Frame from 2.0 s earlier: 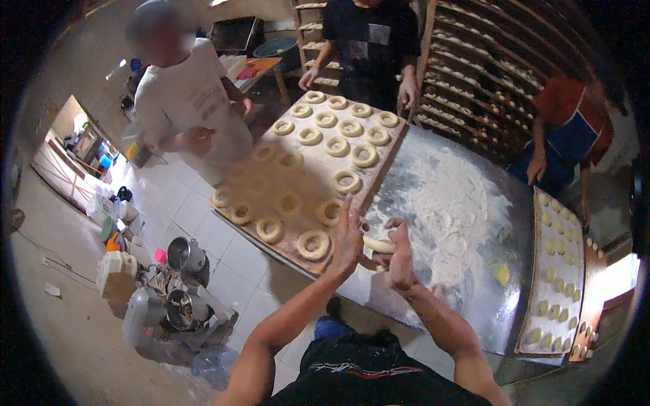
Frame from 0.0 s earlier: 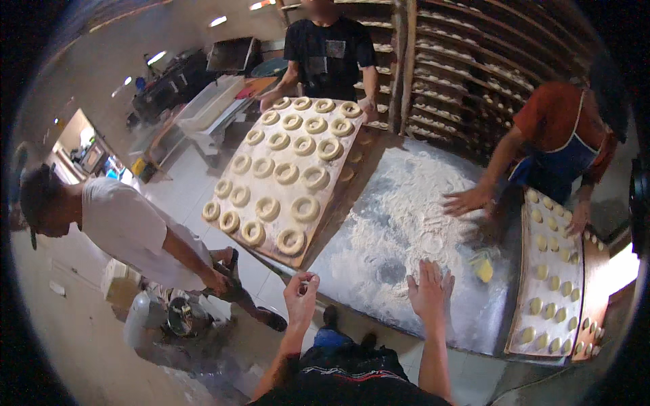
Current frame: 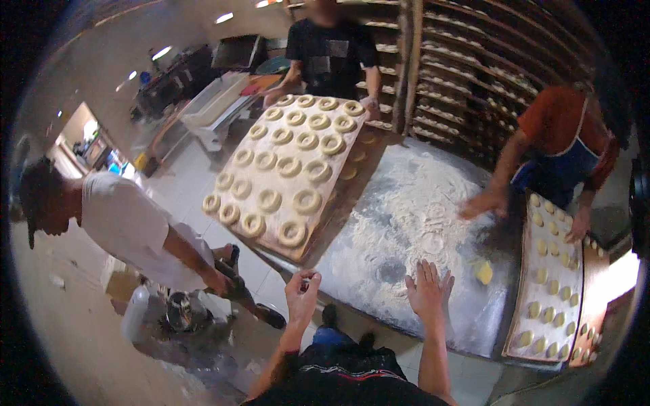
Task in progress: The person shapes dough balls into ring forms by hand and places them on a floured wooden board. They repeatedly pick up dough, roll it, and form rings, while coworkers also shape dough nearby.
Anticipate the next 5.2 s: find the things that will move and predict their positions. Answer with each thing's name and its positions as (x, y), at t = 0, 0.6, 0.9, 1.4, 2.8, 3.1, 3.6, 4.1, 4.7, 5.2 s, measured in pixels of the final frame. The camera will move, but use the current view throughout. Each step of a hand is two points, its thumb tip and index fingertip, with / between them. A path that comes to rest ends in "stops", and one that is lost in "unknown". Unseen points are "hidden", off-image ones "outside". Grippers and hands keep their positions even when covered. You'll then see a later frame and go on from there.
round dough piece: hidden (222, 185) (227, 181) (236, 180) (354, 216) (355, 218) (329, 226) (297, 217) (259, 214) (217, 196)
round dough piece: hidden (238, 164) (241, 164) (275, 177) hidden hidden (389, 254) stops
left hand: (315, 272)/(313, 269) (233, 209)/(227, 201) (232, 186)/(226, 175) (242, 185)/(239, 174) (349, 196)/(353, 181) (354, 213)/(353, 196) (321, 205)/(312, 188) (289, 192)/(282, 175) (241, 197)/(239, 184) (214, 185)/(207, 172)
right hand: (415, 276)/(424, 260) (290, 213)/(285, 202) (249, 166)/(249, 159) (272, 185)/(281, 174) (364, 217)/(372, 200) (358, 210)/(374, 200) (332, 233)/(347, 214) (304, 200)/(308, 192) (258, 195)/(262, 199) (222, 186)/(223, 186)

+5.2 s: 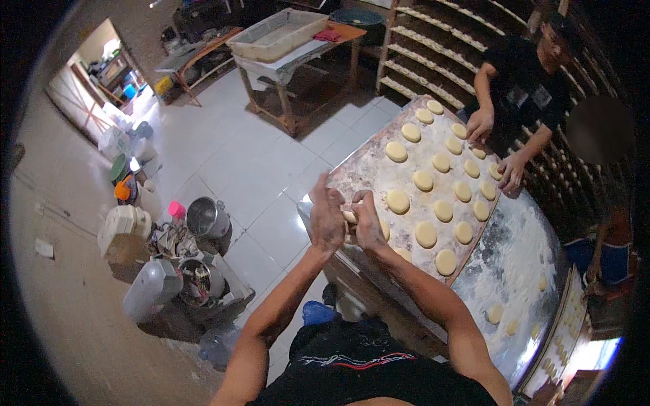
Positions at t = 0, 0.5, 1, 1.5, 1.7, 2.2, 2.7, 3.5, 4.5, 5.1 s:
round dough piece: (349, 219) (337, 195) stops
round dough piece: (494, 313) (494, 313) (494, 313) (489, 321) (489, 310) (475, 260) (412, 225) (364, 190) (364, 168) (364, 168)
round dough piece: (397, 201) (397, 201) (397, 201) (397, 201) (397, 201) (397, 201) (397, 201) (397, 201) (397, 201) (435, 233)
left hand: (350, 204)/(341, 179) (331, 181)/(326, 171) (477, 291)/(482, 279) (491, 323)/(495, 312) (493, 314)/(506, 298) (479, 241)/(485, 215) (412, 191)/(411, 166) (365, 156)/(370, 155) (366, 140)/(367, 131) (415, 176)/(419, 161)
right hand: (355, 203)/(351, 200) (395, 201)/(406, 189) (450, 328)/(461, 330) (489, 334)/(494, 334) (495, 313)/(499, 310) (470, 262)/(489, 255) (417, 228)/(426, 214) (379, 171)/(376, 170) (416, 181)/(432, 173) (437, 236)/(447, 238)

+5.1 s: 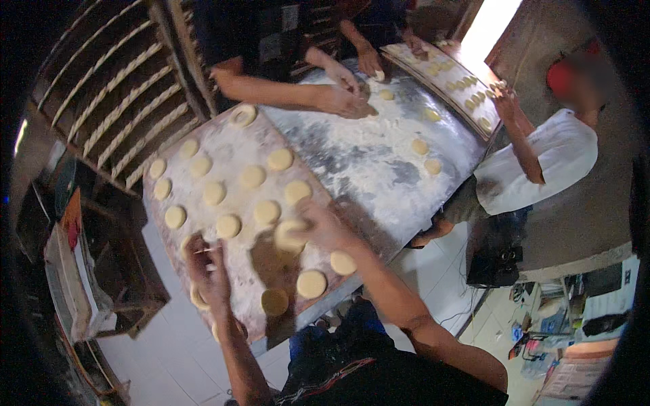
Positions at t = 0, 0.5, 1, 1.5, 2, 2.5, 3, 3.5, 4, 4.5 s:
round dough piece: (290, 235) (335, 203) (380, 171) (309, 185) (290, 222) (282, 271) (259, 295) (252, 290) (243, 266) (237, 270)
left hand: (221, 244)/(206, 233) (394, 166)/(389, 151) (386, 177)/(366, 160) (300, 183)/(283, 159) (259, 215)/(242, 200) (238, 260)/(227, 249) (231, 281)/(221, 269) (239, 278)/(211, 262) (228, 256)/(218, 241) (279, 305)/(266, 296)
right hand: (294, 230)/(299, 214) (418, 176)/(428, 162) (379, 179)/(377, 168) (317, 183)/(313, 162) (307, 212)/(296, 196) (285, 226)/(271, 245) (246, 261)/(240, 271) (236, 272)/(236, 265) (273, 249)/(268, 228) (303, 295)/(301, 277)

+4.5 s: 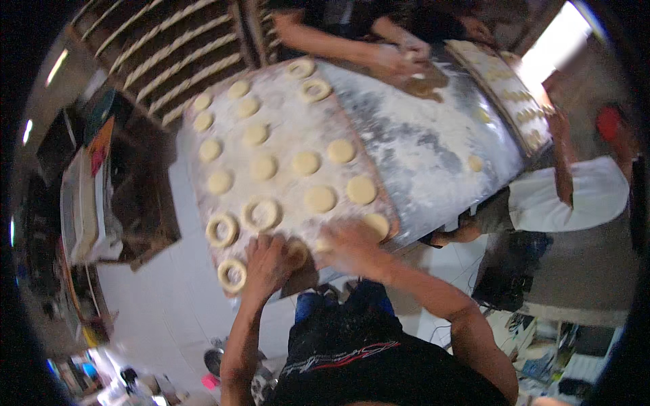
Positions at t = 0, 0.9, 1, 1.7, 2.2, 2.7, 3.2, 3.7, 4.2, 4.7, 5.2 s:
round dough piece: (294, 254) (440, 125) (436, 129) (390, 159) (362, 205) (347, 239) (295, 271) (278, 256) stops
round dough piece: (324, 244) (431, 179) stops
round dough piece: (321, 198) (321, 198) (321, 198) (321, 198) (321, 198) (321, 198) (321, 198) (321, 198) (321, 198) (380, 145) (419, 112)
round dough piece: (361, 190) (361, 190) (361, 190) (361, 190) (361, 190) (361, 190) (361, 190) (361, 190) (361, 190) (349, 200) (431, 180)
left hand: (293, 259)/(282, 247) (436, 130)/(430, 118) (438, 135)/(429, 117) (354, 135)/(335, 124) (331, 181)/(313, 158) (306, 223)/(279, 200) (264, 255)/(252, 236) (257, 244)/(246, 229) (292, 229)/(280, 209) (321, 209)/(308, 199) (412, 117)/(406, 108)
right hand: (320, 254)/(323, 236) (441, 132)/(441, 126) (439, 134)/(435, 129) (400, 164)/(407, 140) (383, 193)/(360, 179) (353, 189)/(334, 215) (291, 257)/(286, 258) (271, 246)/(269, 228) (389, 210)/(395, 192) (353, 210)/(349, 190) (445, 143)/(450, 131)

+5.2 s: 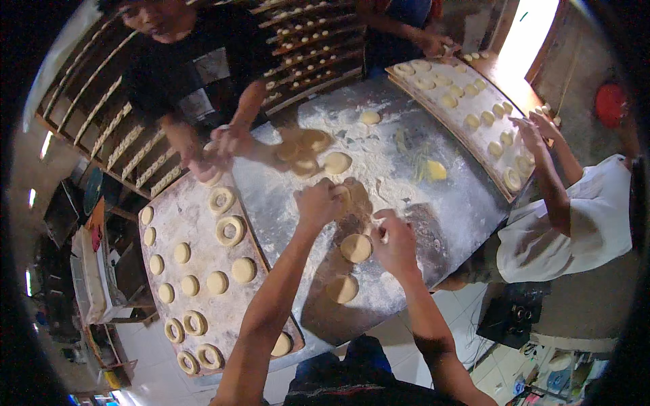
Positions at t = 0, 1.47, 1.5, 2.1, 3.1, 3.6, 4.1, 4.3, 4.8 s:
round dough piece: (340, 193) (231, 337) (230, 338) (232, 352) (208, 317) (222, 306) (215, 310) stops
round dough piece: (280, 344) (280, 344) (280, 344) (280, 344) (280, 344) (278, 341) (309, 238) (324, 225) (335, 240)
left hand: (336, 199)/(328, 189) (211, 313)/(196, 294) (212, 314)/(195, 295) (214, 329)/(197, 316) (202, 303)/(196, 289) (219, 305)/(210, 289) (281, 273)/(274, 256) (328, 241)/(325, 219) (336, 240)/(325, 232)
right hand: (369, 233)/(375, 215) (236, 326)/(229, 305) (234, 324)/(227, 308) (229, 328)/(229, 326) (213, 307)/(214, 294) (286, 333)/(289, 322) (311, 238)/(318, 213) (345, 222)/(355, 196) (363, 240)/(370, 226)

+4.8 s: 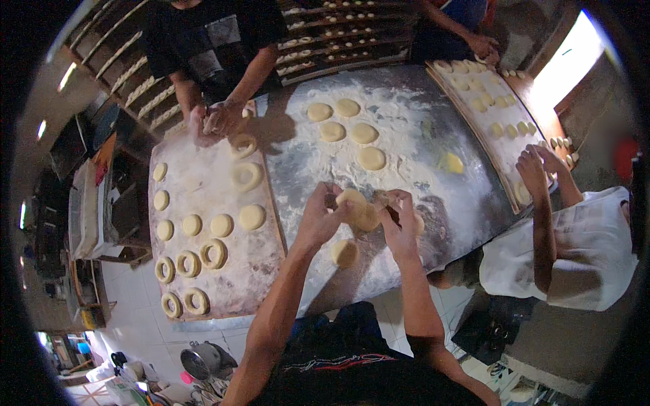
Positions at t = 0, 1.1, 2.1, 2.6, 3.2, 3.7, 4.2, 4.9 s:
round dough piece: (344, 253) (344, 253) (344, 253) (344, 253) (344, 253) (345, 252) (330, 252) (267, 269)
round dough piece: (350, 203) (231, 274) (227, 312) (216, 311) (229, 295) (223, 296) stops
left hand: (350, 205)/(341, 195) (223, 239)/(212, 219) (212, 286)/(211, 282) (206, 294)/(196, 277) (222, 283)/(217, 271) (337, 255)/(325, 238) (337, 255)/(321, 242) (243, 236)/(240, 218)
right hand: (376, 209)/(386, 198) (252, 274)/(254, 245) (229, 283)/(232, 287) (223, 298)/(224, 289) (274, 274)/(278, 256) (382, 294)/(385, 286) (342, 259)/(344, 246) (270, 277)/(273, 246)

